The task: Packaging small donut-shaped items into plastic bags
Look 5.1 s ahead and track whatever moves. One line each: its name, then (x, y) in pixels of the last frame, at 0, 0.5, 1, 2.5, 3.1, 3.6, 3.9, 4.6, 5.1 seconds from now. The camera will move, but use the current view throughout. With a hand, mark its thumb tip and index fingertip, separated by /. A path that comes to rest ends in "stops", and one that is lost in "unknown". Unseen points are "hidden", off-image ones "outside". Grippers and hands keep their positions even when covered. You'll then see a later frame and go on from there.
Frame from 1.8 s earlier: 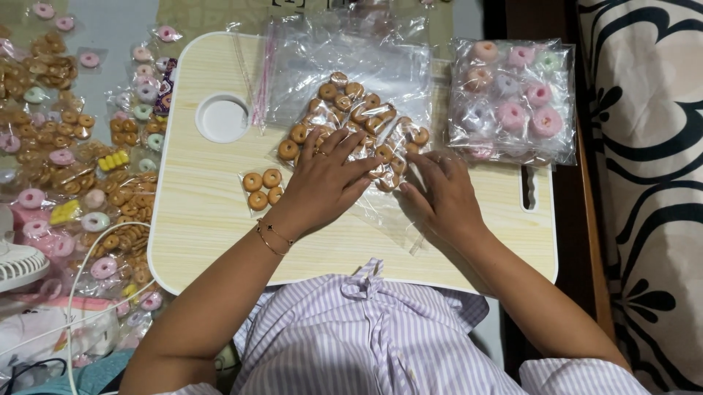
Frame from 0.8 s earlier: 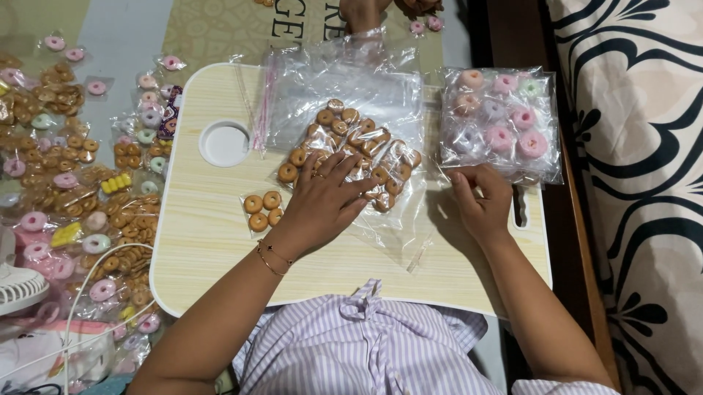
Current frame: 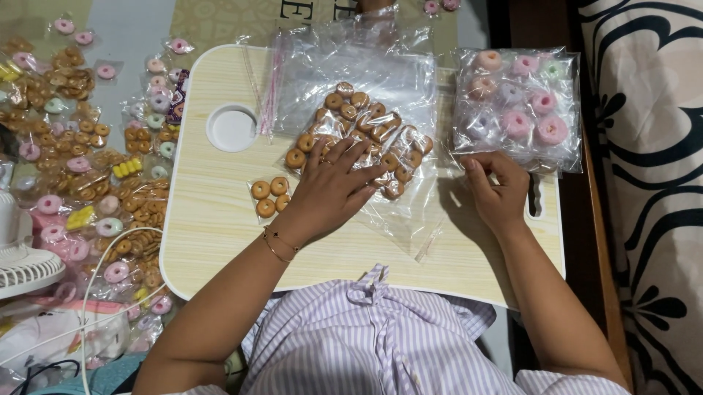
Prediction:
small packet of four brown donuts: (271, 196) (271, 196) (271, 196) (247, 167) (406, 180) (403, 188) (411, 184) (404, 186) (399, 188)
left hand: (374, 192)/(384, 173) (373, 192)/(384, 174) (374, 192)/(384, 173) (272, 178)/(257, 161) (407, 192)/(397, 147) (398, 193)/(395, 156) (404, 203)/(401, 161) (402, 202)/(402, 189) (399, 196)/(388, 204)
right hand: (470, 157)/(463, 158) (470, 158)/(463, 158) (469, 157)/(464, 158) (466, 165)/(461, 163) (416, 188)/(415, 173) (410, 196)/(411, 183) (425, 192)/(425, 188) (419, 201)/(415, 203) (415, 204)/(416, 207)

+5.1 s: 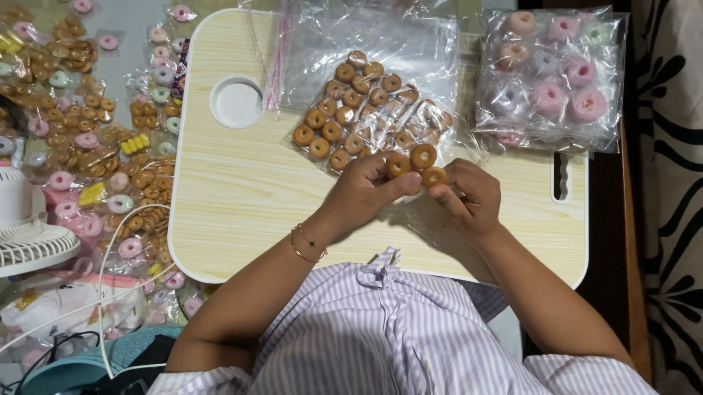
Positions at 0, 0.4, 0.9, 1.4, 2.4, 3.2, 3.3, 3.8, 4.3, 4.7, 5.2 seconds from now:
small packet of four brown donuts: (415, 170) (421, 169) (428, 178) (425, 181) (428, 181) (418, 171) (415, 169) (419, 166) (425, 167) (464, 144) (440, 147)
left hand: (416, 180)/(404, 188) (419, 184)/(406, 189) (424, 197)/(418, 194) (421, 178)/(421, 173) (420, 175)/(423, 171) (425, 179)/(416, 182) (428, 175)/(415, 182) (426, 183)/(413, 182) (425, 184)/(421, 167) (428, 201)/(426, 197) (428, 212)/(411, 212)
right hand: (432, 188)/(432, 190) (435, 190)/(437, 196) (452, 179)/(443, 175) (440, 182)/(436, 167) (443, 177)/(437, 170) (447, 181)/(437, 166) (446, 180)/(437, 169) (434, 178)/(431, 177) (433, 183)/(435, 187) (477, 165)/(472, 165) (460, 165)/(457, 171)

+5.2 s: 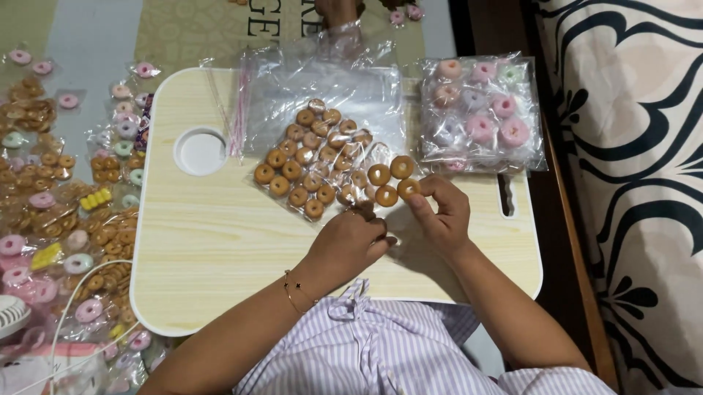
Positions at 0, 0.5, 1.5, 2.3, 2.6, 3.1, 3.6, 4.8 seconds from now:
small packet of four brown donuts: (393, 181) (384, 189) (413, 233) (369, 238) (357, 224) (356, 234) (352, 234) (346, 227)
left hand: (391, 241)/(375, 242) (387, 247)/(376, 244) (389, 231)/(385, 232) (352, 192)/(348, 167) (344, 201)/(339, 162) (357, 208)/(341, 163) (357, 209)/(340, 162) (347, 199)/(349, 167)
right hand: (412, 196)/(412, 201) (403, 197)/(406, 209) (436, 221)/(439, 238) (391, 229)/(394, 242) (381, 230)/(383, 218) (368, 242)/(361, 225) (369, 237)/(358, 218) (361, 239)/(366, 225)

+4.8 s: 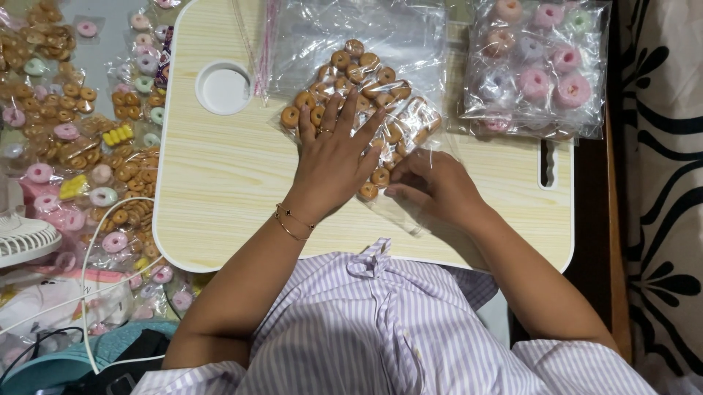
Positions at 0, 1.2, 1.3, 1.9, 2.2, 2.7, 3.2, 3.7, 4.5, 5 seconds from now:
left hand: (378, 149)/(383, 114) (400, 164)/(405, 129) (399, 162)/(403, 125) (404, 164)/(406, 123) (402, 162)/(404, 125) (398, 157)/(406, 123) (398, 157)/(402, 124) (399, 160)/(402, 124) (403, 167)/(403, 135) (80, 142)/(74, 127)
right hand: (388, 194)/(394, 179) (407, 167)/(408, 154) (403, 168)/(405, 150) (409, 164)/(416, 153) (412, 161)/(421, 140) (406, 164)/(405, 153) (403, 172)/(405, 164) (402, 171)/(404, 163) (413, 173)/(408, 162) (502, 119)/(500, 137)

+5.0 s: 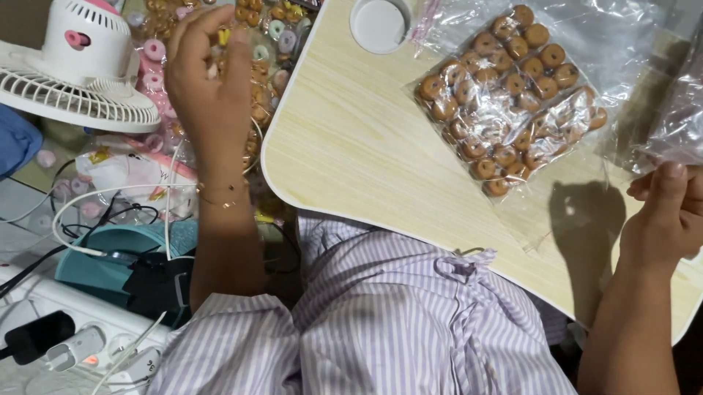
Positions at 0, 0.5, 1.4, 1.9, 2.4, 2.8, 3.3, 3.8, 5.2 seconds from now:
small packet of four brown donuts: hidden hidden hidden hidden hidden (217, 99) (369, 102) (357, 105) (560, 177)
left hand: (239, 39)/(238, 20) (213, 127)/(198, 121) (256, 145)/(221, 132) (260, 142)/(188, 132) (246, 143)/(218, 129) (231, 103)/(209, 93) (406, 148)/(374, 46) (350, 112)/(329, 109) (563, 161)/(575, 132)
right hand: (677, 167)/(657, 186) (650, 163)/(635, 187) (634, 157)/(613, 183) (622, 153)/(606, 177) (616, 152)/(601, 179) (609, 151)/(596, 182) (607, 154)/(595, 176) (602, 154)/(589, 171) (573, 178)/(561, 197)

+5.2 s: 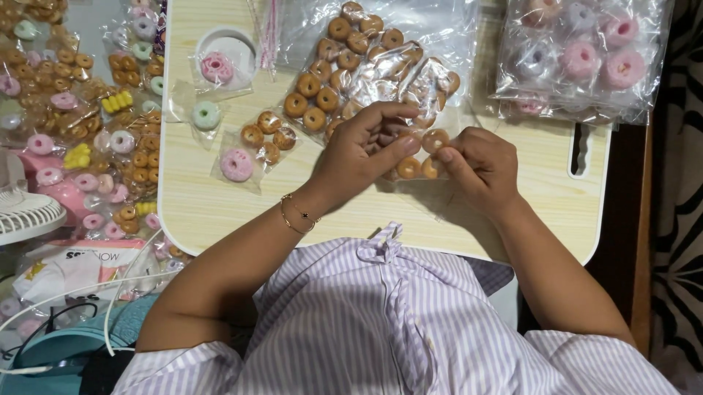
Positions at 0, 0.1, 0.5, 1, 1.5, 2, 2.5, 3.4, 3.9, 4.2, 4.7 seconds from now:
small packet of four brown donuts: (422, 154) (432, 147) (464, 125) (431, 154) (426, 148) (426, 142) (425, 142) (423, 136) (427, 130) (427, 128) (420, 113)
left hand: (411, 142)/(414, 111) (406, 137)/(408, 110) (386, 117)/(386, 115) (429, 169)/(417, 158) (421, 154)/(412, 152) (417, 153)/(401, 147) (423, 153)/(403, 150) (419, 150)/(402, 151) (415, 144)/(403, 144) (424, 153)/(405, 147) (413, 137)/(397, 130)
right hand: (441, 148)/(443, 166) (455, 144)/(451, 160) (485, 132)/(473, 133) (447, 157)/(443, 134) (450, 149)/(444, 135) (439, 155)/(445, 158) (442, 151)/(442, 155) (432, 157)/(436, 154) (440, 150)/(442, 151) (447, 145)/(447, 145) (467, 131)/(457, 139)

